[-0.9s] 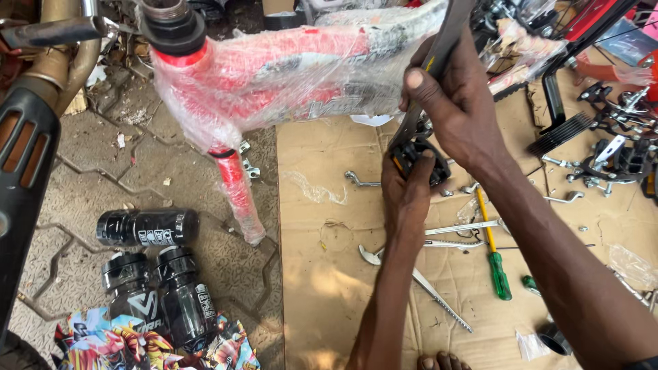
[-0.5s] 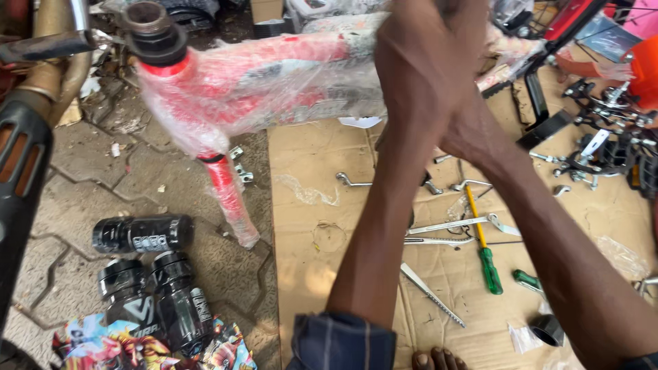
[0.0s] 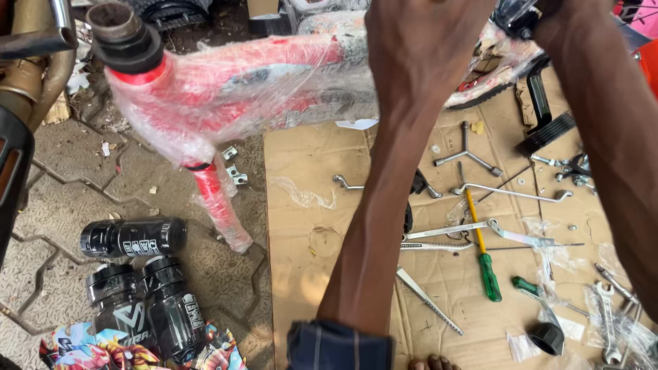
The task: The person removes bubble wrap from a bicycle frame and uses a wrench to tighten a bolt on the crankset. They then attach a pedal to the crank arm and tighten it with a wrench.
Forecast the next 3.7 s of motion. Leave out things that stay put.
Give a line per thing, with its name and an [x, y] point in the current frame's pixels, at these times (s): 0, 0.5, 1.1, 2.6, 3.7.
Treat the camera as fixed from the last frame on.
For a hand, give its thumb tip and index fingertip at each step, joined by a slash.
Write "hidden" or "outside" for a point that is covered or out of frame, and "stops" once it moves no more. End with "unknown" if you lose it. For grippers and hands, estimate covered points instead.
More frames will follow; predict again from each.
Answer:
long flat steel wrench: [353, 111] [315, 129] [293, 183] [325, 121] [439, 189]
red bicycle frame in plastic wrap: [288, 82] [276, 84] [275, 95] [270, 96] [308, 104]
left hand: outside/[456, 8] [313, 80]/[310, 116] [240, 165]/[251, 201] [355, 61]/[357, 108] [464, 115]/[461, 127]
right hand: outside [257, 162]/[265, 143] [281, 148]/[294, 127] outside/[519, 2] [427, 226]/[421, 184]

